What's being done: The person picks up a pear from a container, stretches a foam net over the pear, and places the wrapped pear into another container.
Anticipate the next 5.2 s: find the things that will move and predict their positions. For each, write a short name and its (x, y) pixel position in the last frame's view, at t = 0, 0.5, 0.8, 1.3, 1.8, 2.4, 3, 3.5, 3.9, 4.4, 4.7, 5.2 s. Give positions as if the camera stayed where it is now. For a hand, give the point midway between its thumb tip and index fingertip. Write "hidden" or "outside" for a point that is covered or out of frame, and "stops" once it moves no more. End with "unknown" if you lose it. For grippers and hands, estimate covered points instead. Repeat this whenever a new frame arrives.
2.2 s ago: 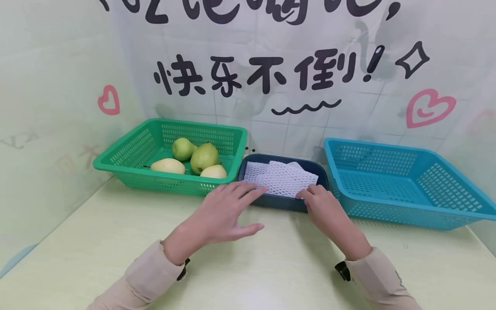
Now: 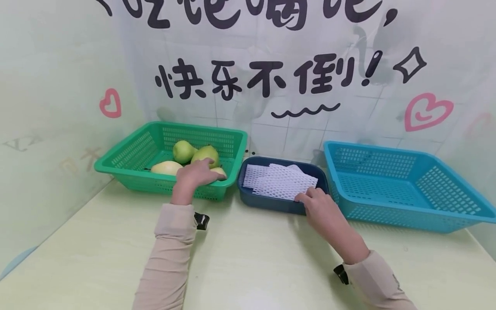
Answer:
pale yellow pear: (218, 175) (219, 175) (219, 173) (217, 173) (218, 174) (217, 174) (216, 169) (208, 159) (209, 147) (246, 165) (253, 177) (254, 188)
left hand: (213, 167) (212, 168) (212, 169) (212, 170) (211, 171) (206, 167) (210, 167) (203, 152) (205, 140) (240, 159) (248, 170) (249, 182)
right hand: (294, 203) (294, 203) (295, 203) (295, 203) (294, 203) (294, 203) (295, 203) (294, 204) (294, 205) (294, 202) (300, 189) (303, 182)

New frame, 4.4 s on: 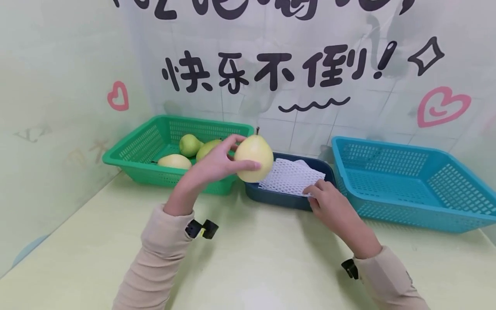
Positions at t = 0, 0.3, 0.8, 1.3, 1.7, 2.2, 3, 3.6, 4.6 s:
pale yellow pear: (253, 158) (261, 171) (261, 181) (259, 186) (257, 186) (256, 186) (264, 192) (280, 206) (283, 232)
white foam net sleeve: (295, 177) (295, 177) (295, 177) (295, 177) (297, 180) (297, 178) (322, 177) (348, 185) (326, 195)
left hand: (246, 153) (254, 165) (255, 177) (255, 181) (253, 182) (253, 183) (260, 189) (275, 204) (278, 228)
right hand: (300, 198) (307, 185) (310, 178) (309, 178) (307, 179) (309, 179) (341, 163) (360, 157) (337, 165)

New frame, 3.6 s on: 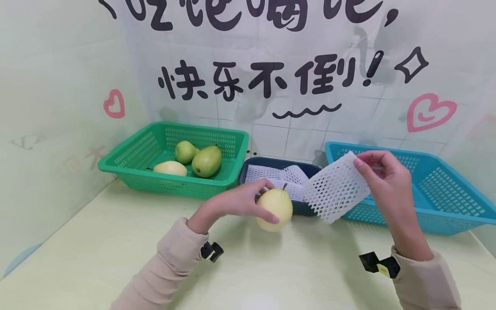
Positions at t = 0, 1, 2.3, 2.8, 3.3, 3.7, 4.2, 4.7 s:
pale yellow pear: (274, 209) (277, 236) stops
white foam net sleeve: (338, 188) (317, 198) (298, 209) (293, 217) (291, 217) (291, 215) (286, 218) (282, 223)
left hand: (269, 207) (272, 232) (270, 239) (269, 241) (266, 242) (267, 240) (267, 239) (263, 236)
right hand: (350, 160) (327, 169) (302, 184) (294, 192) (289, 192) (282, 192) (276, 197) (274, 204)

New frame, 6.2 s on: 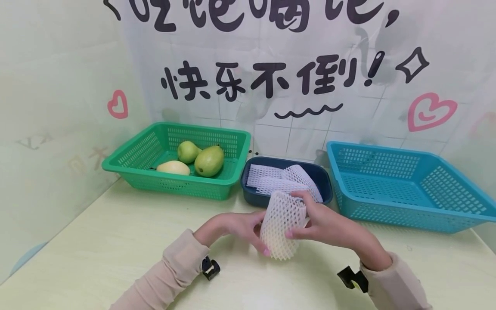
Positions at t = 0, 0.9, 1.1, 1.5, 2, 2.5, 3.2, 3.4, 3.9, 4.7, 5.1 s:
pale yellow pear: (279, 237) (279, 240) (279, 240) (279, 239) (281, 230) (285, 200) (283, 190) (284, 190) (286, 190) (287, 191) (292, 189)
white foam net sleeve: (283, 225) (281, 231) (281, 231) (281, 232) (283, 225) (287, 195) (285, 188) (284, 188) (287, 187) (288, 188) (292, 186)
left hand: (270, 236) (268, 237) (269, 238) (269, 240) (266, 232) (269, 202) (272, 194) (271, 196) (273, 196) (274, 197) (272, 201)
right hand: (281, 212) (275, 238) (275, 241) (273, 242) (276, 232) (283, 193) (285, 186) (284, 186) (284, 185) (285, 186) (290, 184)

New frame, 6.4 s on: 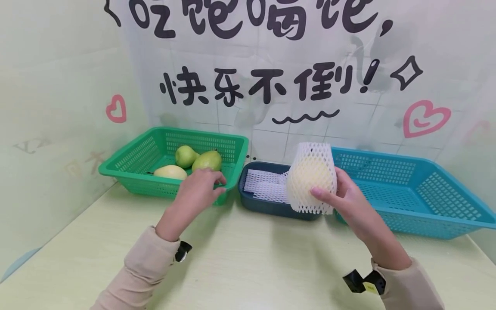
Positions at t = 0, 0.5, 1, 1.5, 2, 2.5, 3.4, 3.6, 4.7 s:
pale yellow pear: (312, 181) (348, 169) (373, 169) (365, 178) (358, 190) (355, 195) stops
white foam net sleeve: (312, 178) (349, 165) (373, 165) (364, 174) (355, 186) (351, 192) stops
right hand: (309, 176) (345, 163) (372, 163) (360, 176) (351, 188) (352, 189) (353, 183) (348, 178) (299, 208)

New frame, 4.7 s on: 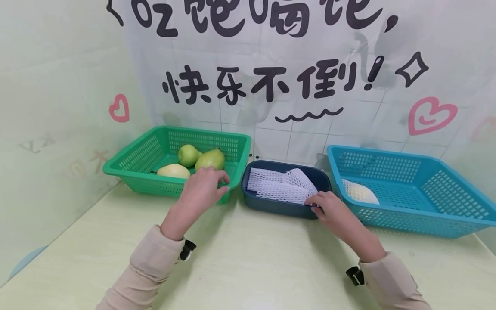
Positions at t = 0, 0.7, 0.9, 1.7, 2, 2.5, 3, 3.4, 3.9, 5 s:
pale yellow pear: (174, 172) (174, 172) (174, 172) (174, 172) (165, 177) (168, 178) (177, 178) (181, 178) (182, 178) (186, 174)
left hand: (223, 188) (223, 180) (212, 166) (187, 163) (189, 169) (181, 175) (173, 172) (178, 173) (179, 173) (179, 168)

